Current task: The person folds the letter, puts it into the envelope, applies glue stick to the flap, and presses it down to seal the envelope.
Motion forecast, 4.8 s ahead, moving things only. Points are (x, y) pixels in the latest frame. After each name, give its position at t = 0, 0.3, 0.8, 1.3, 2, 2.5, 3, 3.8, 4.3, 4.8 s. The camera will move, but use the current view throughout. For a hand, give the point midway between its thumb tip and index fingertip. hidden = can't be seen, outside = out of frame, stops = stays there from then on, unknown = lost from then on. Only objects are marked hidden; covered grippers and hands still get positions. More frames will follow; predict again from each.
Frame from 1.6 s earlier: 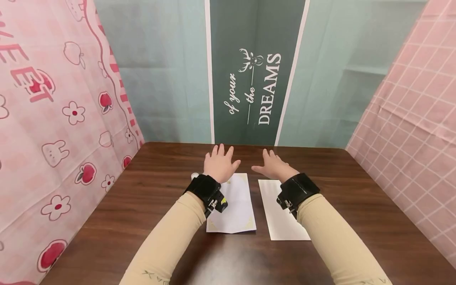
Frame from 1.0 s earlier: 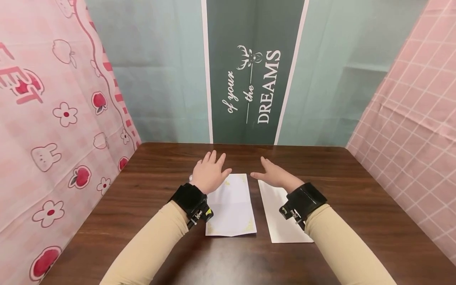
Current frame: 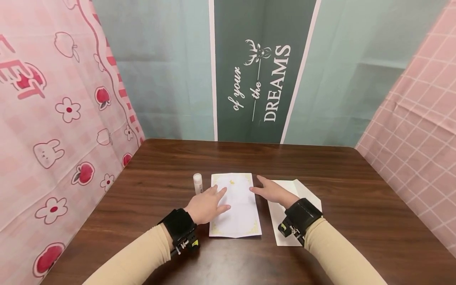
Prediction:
white letter paper with yellow decorations: (234, 204) (234, 204) (235, 204) (232, 206) (234, 203) (236, 191) (239, 191) (239, 195) (239, 198) (238, 201)
left hand: (232, 200) (229, 202) (227, 202) (228, 209) (229, 227) (230, 210) (235, 194) (236, 189) (235, 190) (232, 188)
right hand: (259, 184) (259, 187) (258, 190) (256, 190) (259, 191) (258, 192) (257, 197) (260, 195) (258, 188) (257, 191)

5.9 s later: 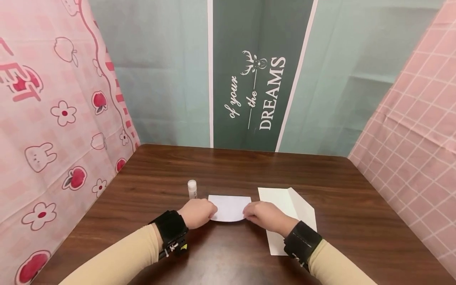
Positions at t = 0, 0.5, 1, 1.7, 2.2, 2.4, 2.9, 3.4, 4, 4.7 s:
left hand: (211, 218) (217, 219) (221, 225) (226, 214) (228, 211) (230, 210) (232, 209) (232, 210) (230, 211) (227, 211)
right hand: (251, 220) (252, 223) (247, 222) (240, 210) (236, 209) stops

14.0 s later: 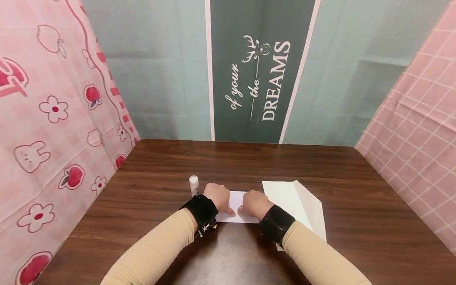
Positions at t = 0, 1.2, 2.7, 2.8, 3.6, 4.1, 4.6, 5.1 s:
white letter paper with yellow decorations: (234, 206) (234, 207) (233, 188) (233, 189) (236, 195) (238, 197) stops
left hand: (231, 213) (231, 213) (230, 173) (227, 173) (232, 191) (235, 191) stops
right hand: (249, 211) (250, 211) (242, 198) (240, 204) (244, 205) (249, 197) stops

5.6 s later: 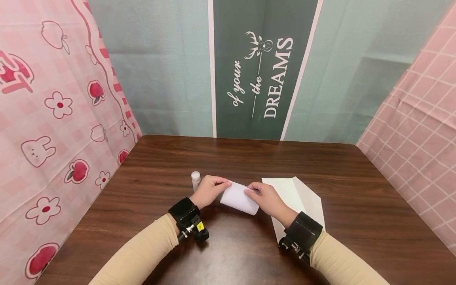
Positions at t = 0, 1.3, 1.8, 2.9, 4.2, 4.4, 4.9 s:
left hand: (236, 185) (230, 182) (230, 180) (228, 208) (236, 204) stops
right hand: (251, 194) (257, 191) (258, 189) (260, 206) (253, 210) (251, 210) (247, 204)

